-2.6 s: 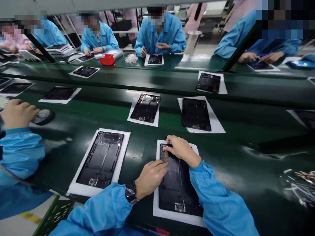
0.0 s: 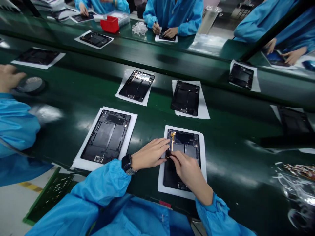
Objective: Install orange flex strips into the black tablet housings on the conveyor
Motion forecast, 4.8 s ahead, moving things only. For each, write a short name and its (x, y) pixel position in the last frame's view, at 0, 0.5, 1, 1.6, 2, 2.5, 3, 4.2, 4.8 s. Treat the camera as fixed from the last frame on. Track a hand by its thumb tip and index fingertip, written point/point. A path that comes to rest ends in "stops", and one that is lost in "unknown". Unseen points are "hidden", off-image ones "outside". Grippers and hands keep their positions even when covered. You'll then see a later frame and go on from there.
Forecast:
orange flex strip: (172, 144) (172, 144) (171, 142) (171, 143) (173, 144) (173, 143) (173, 143) (179, 146) (181, 146)
left hand: (166, 159)/(172, 148) (165, 159)/(171, 147) (165, 158)/(172, 147) (166, 159)/(171, 148) (167, 157)/(165, 155) (167, 157)/(165, 157) (167, 158)/(165, 157) (169, 156)/(165, 154) (169, 157)/(165, 154)
right hand: (174, 156)/(170, 156) (176, 158)/(172, 155) (171, 154)/(169, 155) (174, 153)/(172, 152) (173, 156)/(173, 157) (170, 157)/(169, 159) (170, 156)/(169, 158) (246, 221)/(243, 223) outside

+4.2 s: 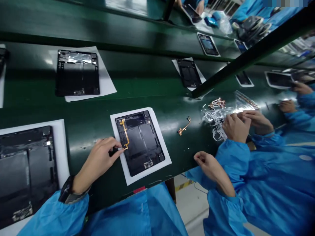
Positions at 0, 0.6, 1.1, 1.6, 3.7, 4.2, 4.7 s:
black tablet housing on white foam sheet: (140, 142) (140, 142) (140, 142) (143, 145) (54, 62) stops
black tablet housing on white foam sheet: (78, 73) (78, 73) (78, 73) (78, 73) (130, 146) (145, 163) (143, 154)
orange flex strip: (127, 136) (128, 134) (128, 135) (128, 138) (37, 53) stops
orange flex strip: (185, 127) (185, 127) (185, 127) (185, 127) hidden hidden (132, 134)
left hand: (124, 149)/(122, 149) (125, 150)/(122, 148) (125, 150)/(121, 148) (132, 119)/(129, 113) (142, 173)/(141, 172) (162, 181)/(155, 145) (128, 151)/(130, 150)
right hand: (196, 158)/(195, 160) (204, 163)/(202, 164) (203, 162)/(203, 163) (189, 143)/(189, 146) unknown

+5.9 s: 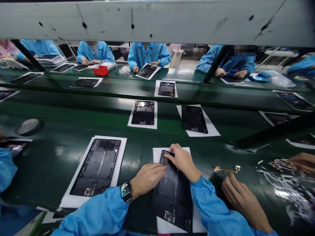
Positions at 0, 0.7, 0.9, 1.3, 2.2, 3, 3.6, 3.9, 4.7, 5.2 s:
left hand: (163, 175)/(166, 173) (163, 176)/(165, 174) (163, 176)/(165, 174) (163, 175)/(166, 173) (164, 176)/(167, 174) (166, 180)/(167, 173) (160, 184)/(164, 180) (159, 179)/(164, 168) (159, 186)/(162, 163) (159, 185)/(162, 162)
right hand: (167, 154)/(171, 152) (167, 154)/(171, 152) (167, 154)/(171, 152) (167, 154)/(171, 153) (167, 154)/(171, 152) (174, 153)/(172, 153) (180, 179)/(179, 178) (169, 180)/(165, 180) (163, 180)/(161, 178) (160, 178)/(157, 179)

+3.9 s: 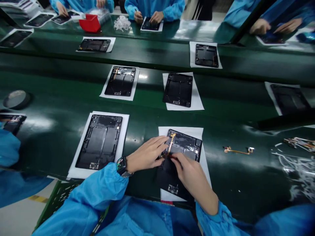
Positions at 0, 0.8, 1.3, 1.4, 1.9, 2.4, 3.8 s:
orange flex strip: (170, 145) (163, 144) (163, 143) (164, 142) (162, 145) (163, 144) (157, 149)
left hand: (164, 158)/(171, 148) (164, 164)/(169, 142) stops
right hand: (175, 159)/(171, 159) (169, 159)/(167, 157) (165, 157)/(163, 158) (165, 155)/(163, 158) (169, 158)/(167, 158) (169, 157)/(166, 158) (167, 158)/(167, 162)

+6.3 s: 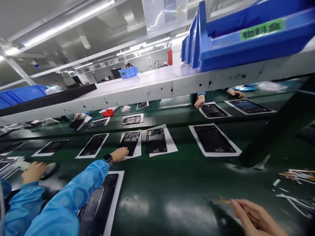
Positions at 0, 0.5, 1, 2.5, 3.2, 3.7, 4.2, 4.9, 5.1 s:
black tablet housing on white foam sheet: (129, 143) (135, 148) hidden outside stops
orange flex strip: hidden (253, 213) (235, 226) (164, 198) stops
left hand: (124, 159)/(126, 157) (133, 160)/(135, 162) unknown

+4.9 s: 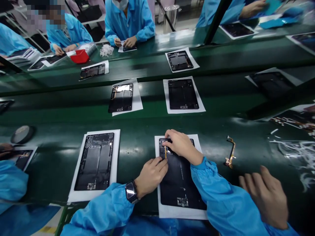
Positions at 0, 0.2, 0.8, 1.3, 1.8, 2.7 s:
left hand: (166, 168)/(168, 165) (167, 170)/(168, 166) (165, 175)/(168, 165) (160, 172)/(166, 166) (162, 179)/(162, 153) (162, 179)/(162, 153)
right hand: (164, 143)/(167, 139) (164, 142)/(167, 138) (175, 155)/(175, 158) (170, 170)/(167, 171) (166, 171)/(163, 169) (164, 170)/(163, 172)

